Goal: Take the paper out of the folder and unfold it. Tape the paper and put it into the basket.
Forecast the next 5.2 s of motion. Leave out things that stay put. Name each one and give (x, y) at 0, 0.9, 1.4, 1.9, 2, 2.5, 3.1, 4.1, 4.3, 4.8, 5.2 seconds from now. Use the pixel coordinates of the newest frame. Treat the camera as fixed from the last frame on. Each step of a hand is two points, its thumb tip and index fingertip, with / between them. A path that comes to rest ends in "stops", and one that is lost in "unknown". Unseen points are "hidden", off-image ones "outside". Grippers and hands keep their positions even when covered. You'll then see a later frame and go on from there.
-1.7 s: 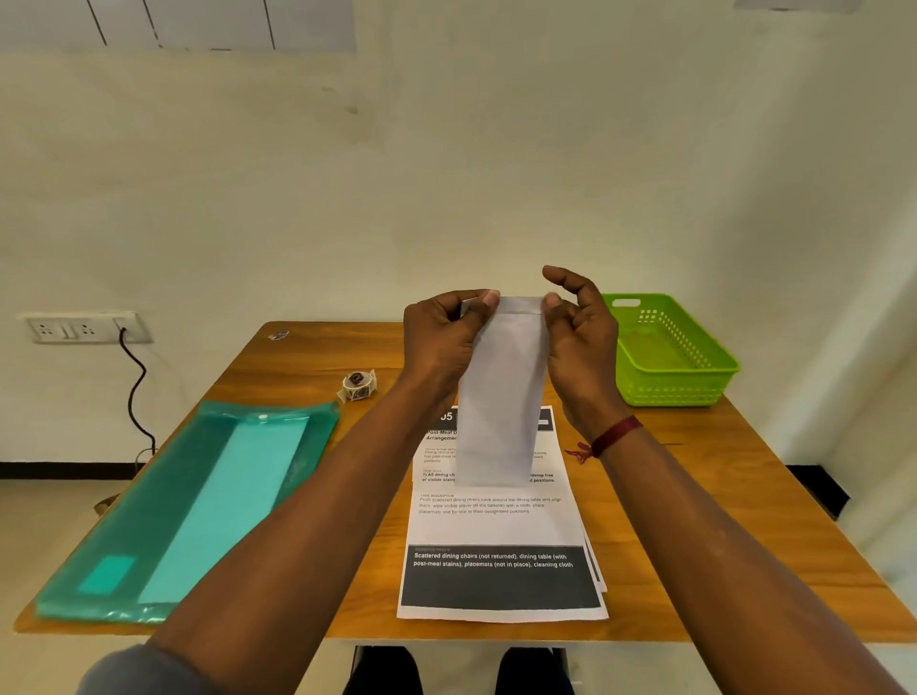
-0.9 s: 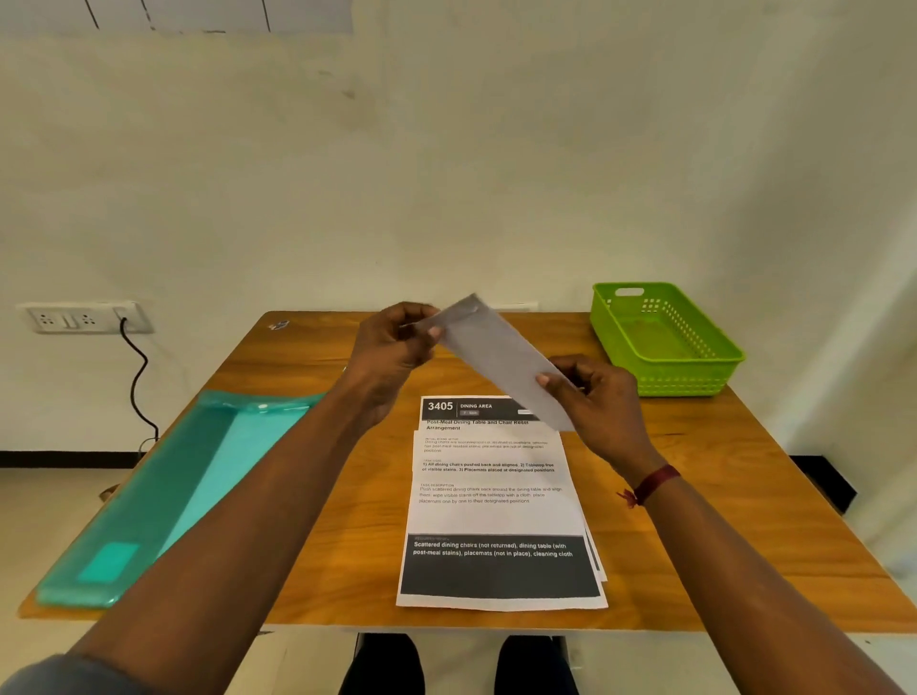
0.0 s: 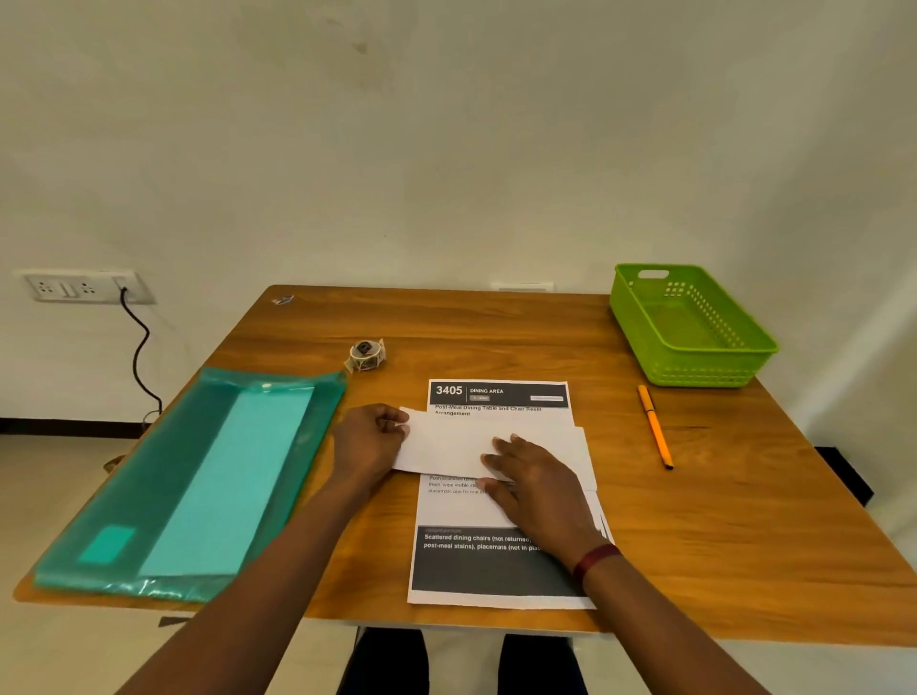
roll of sticker tape: (367, 354) (367, 354) (367, 354) (367, 354) (367, 354) (376, 352) (425, 360) (501, 438) (503, 440) (499, 438) (494, 432)
left hand: (405, 424)/(406, 417) (470, 449)/(467, 413) (464, 450)/(459, 411) (458, 448)/(453, 418) (441, 428)/(436, 409) (371, 363)/(363, 344) (434, 380)/(431, 367) (491, 463)/(495, 449) (495, 464)/(496, 451) (493, 458)/(491, 444) (490, 454)/(484, 440)
right hand: (484, 482)/(485, 456) (479, 454)/(485, 417) (487, 460)/(510, 415) (515, 454)/(538, 418) (523, 450)/(542, 421) (533, 456)/(548, 449) (541, 446)/(554, 445) (523, 460)/(525, 450) (524, 462)/(526, 453) (524, 463)/(526, 455) (535, 456)/(540, 452)

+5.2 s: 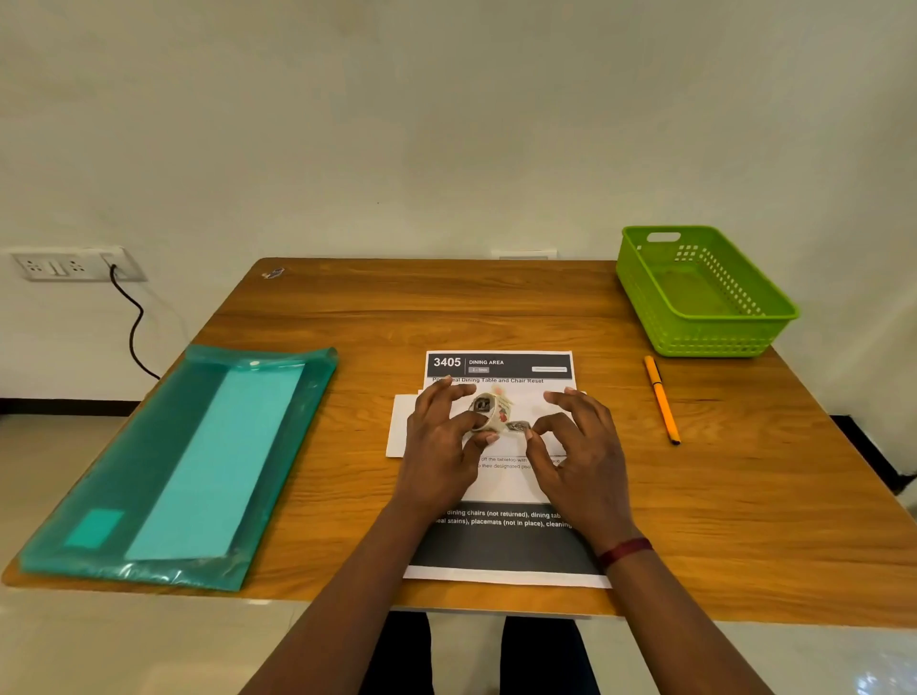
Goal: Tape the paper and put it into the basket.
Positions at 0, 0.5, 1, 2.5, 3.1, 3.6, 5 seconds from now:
roll of sticker tape: (490, 410) (413, 353) (384, 343) stops
small stamp sticker: (517, 426) (520, 425) (525, 420) (596, 394) (584, 410) stops
left hand: (486, 433)/(481, 418) (406, 371)/(408, 351) (375, 355)/(381, 338) (567, 427)/(568, 412) (566, 434)/(571, 393) (563, 440)/(574, 404) (556, 441)/(570, 414)
right hand: (534, 435)/(538, 430) (535, 437)/(542, 431) (539, 433)/(545, 431) (610, 390)/(603, 392) (605, 392)/(590, 400) (592, 395)/(583, 397) (596, 429)/(589, 413)

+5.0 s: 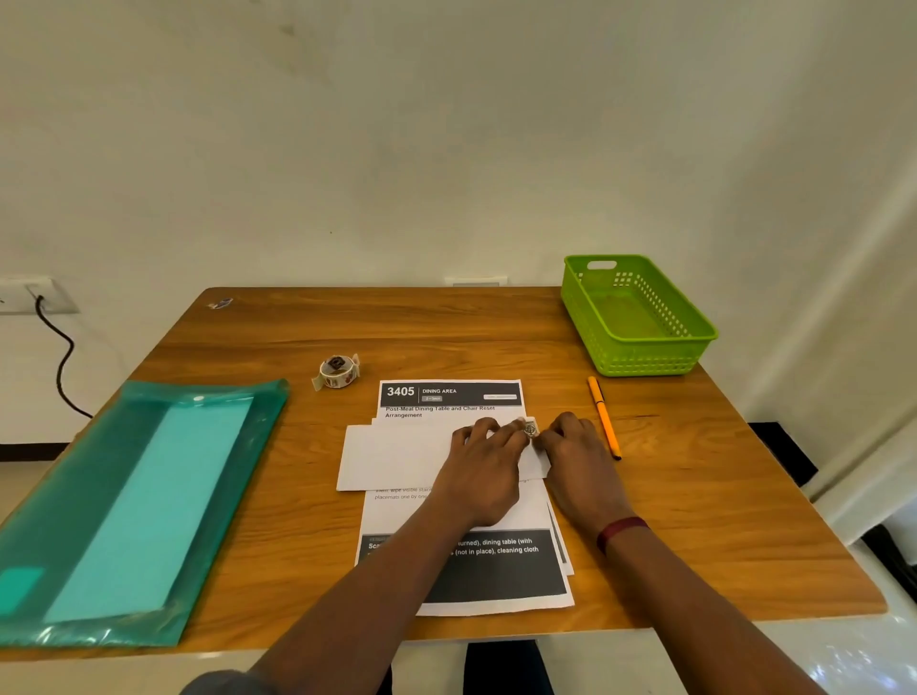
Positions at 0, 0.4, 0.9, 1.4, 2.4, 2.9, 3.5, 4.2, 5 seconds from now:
white envelope: (437, 454) (437, 454) (463, 451) (448, 447) (459, 409) (573, 345) (640, 294) (623, 306) (612, 305)
small stamp sticker: (530, 427) (529, 428) (529, 428) (529, 428) (483, 324) (554, 259) (600, 256) (583, 278) hidden
left hand: (507, 463)/(520, 436) (494, 466)/(512, 431) (445, 421)/(442, 402) (422, 432)/(410, 402) (419, 382)/(424, 407) (556, 376)/(547, 354) (633, 321)/(614, 316) (633, 327)/(609, 312) (599, 321)/(597, 296)
right hand: (545, 450)/(538, 434) (524, 466)/(538, 439) (483, 460)/(477, 442) (444, 476)/(446, 455) (479, 439)/(478, 443) (613, 370)/(599, 392) (674, 303)/(693, 333) (657, 309)/(679, 321) (616, 310)/(624, 298)

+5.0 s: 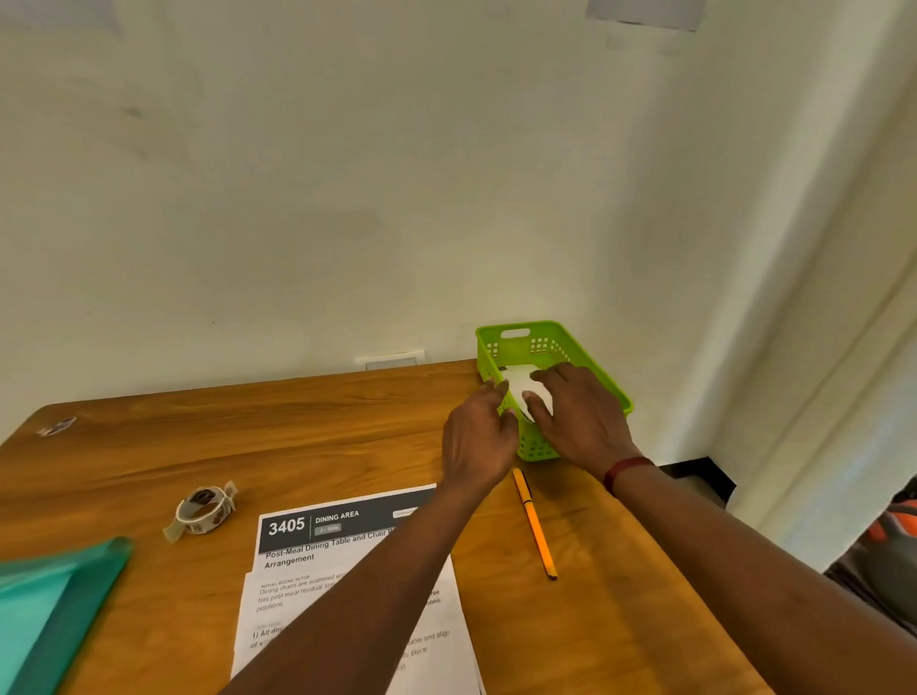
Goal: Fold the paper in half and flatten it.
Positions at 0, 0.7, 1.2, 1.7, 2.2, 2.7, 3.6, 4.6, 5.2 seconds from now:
white envelope: (526, 388) (544, 403) stops
printed paper sheet headed 3405: (337, 595) (337, 595) (365, 651) (371, 659) (367, 653) (360, 659) (357, 682) (361, 685) (371, 677)
left hand: (512, 411)/(508, 381) (336, 544)/(327, 486) (292, 557)/(271, 507) (313, 564)/(279, 498) (294, 569)/(265, 501) (270, 564)/(241, 493) (276, 603)/(288, 571) (316, 617)/(295, 551) (311, 619)/(290, 542)
right hand: (530, 395)/(537, 379) (400, 542)/(419, 471) (403, 543)/(420, 496) (402, 532)/(420, 481) (411, 542)/(418, 481) (434, 529)/(428, 490) (418, 572)/(406, 539) (342, 626)/(360, 549) (375, 608)/(398, 528)

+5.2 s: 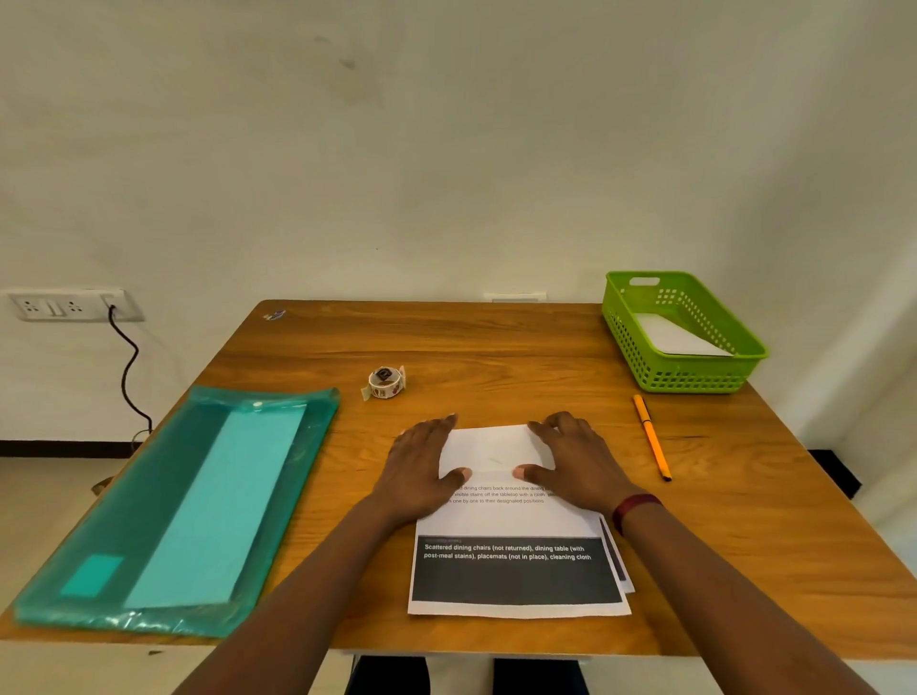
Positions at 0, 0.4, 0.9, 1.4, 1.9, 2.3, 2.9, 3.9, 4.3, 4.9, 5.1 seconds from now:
printed paper sheet headed 3405: (509, 517) (507, 515) (503, 499) (506, 487) (496, 487) (493, 489) (495, 489) (497, 472) stops
left hand: (469, 465)/(453, 412) (470, 469)/(459, 408) (461, 448)/(448, 392) (446, 441)/(452, 434) (468, 484)/(464, 439) (476, 483)/(467, 437) (469, 480)/(465, 437) (449, 455)/(453, 421) (444, 456)/(455, 445) (446, 490)/(458, 468) (468, 498)/(468, 455)
right hand: (516, 469)/(532, 420) (513, 471)/(524, 416) (523, 440)/(531, 410) (538, 440)/(535, 435) (517, 481)/(520, 435) (511, 487)/(517, 436) (521, 476)/(524, 433) (542, 443)/(538, 419) (547, 449)/(541, 437) (548, 482)/(539, 467) (528, 496)/(525, 457)

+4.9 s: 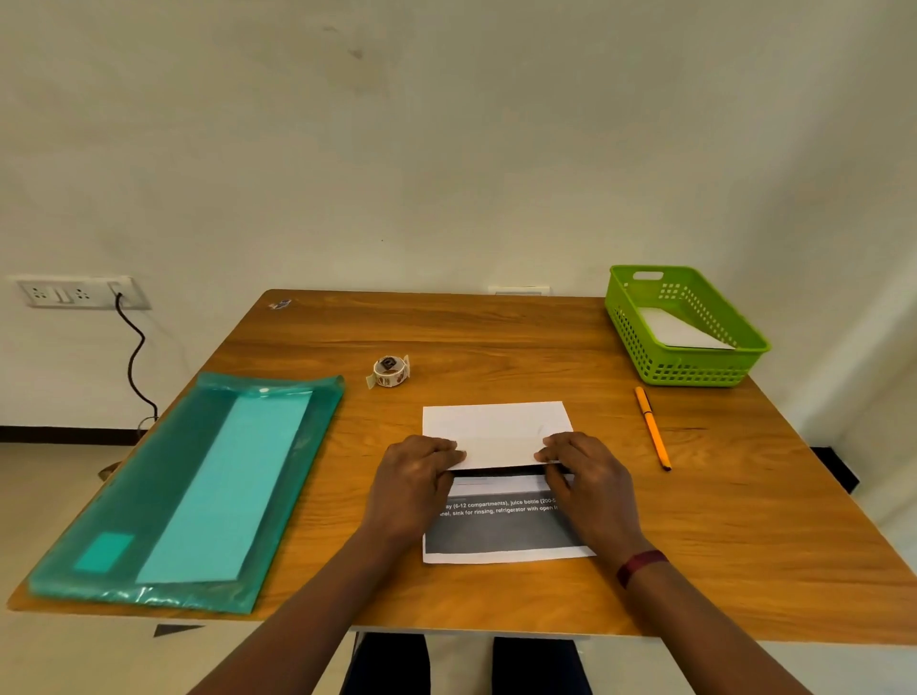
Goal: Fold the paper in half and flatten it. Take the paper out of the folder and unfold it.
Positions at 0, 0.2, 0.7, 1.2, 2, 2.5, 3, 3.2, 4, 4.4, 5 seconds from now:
printed paper sheet headed 3405: (502, 456) (498, 459) (489, 461) (494, 464) (485, 445) stops
white envelope: (229, 484) (229, 484) (229, 484) (229, 484) (229, 484) (229, 484) (229, 484) (229, 484) (243, 486) (234, 444) (173, 351)
left hand: (449, 475)/(461, 454) (471, 483)/(471, 442) (480, 482)/(482, 439) (464, 478)/(446, 427) (405, 434)/(380, 389) (208, 429)/(176, 414) (167, 435)/(148, 441) (162, 431)/(148, 434) (161, 427)/(143, 424) (169, 426)/(146, 425) (172, 428)/(151, 432)
right hand: (549, 469)/(541, 454) (530, 482)/(527, 444) (494, 482)/(498, 440) (521, 477)/(535, 429) (495, 455)/(510, 399) (304, 455)/(312, 412) (254, 427)/(257, 399) (270, 386)/(274, 392) (268, 397)/(267, 388) (267, 348)/(264, 346) (204, 280)/(175, 280)

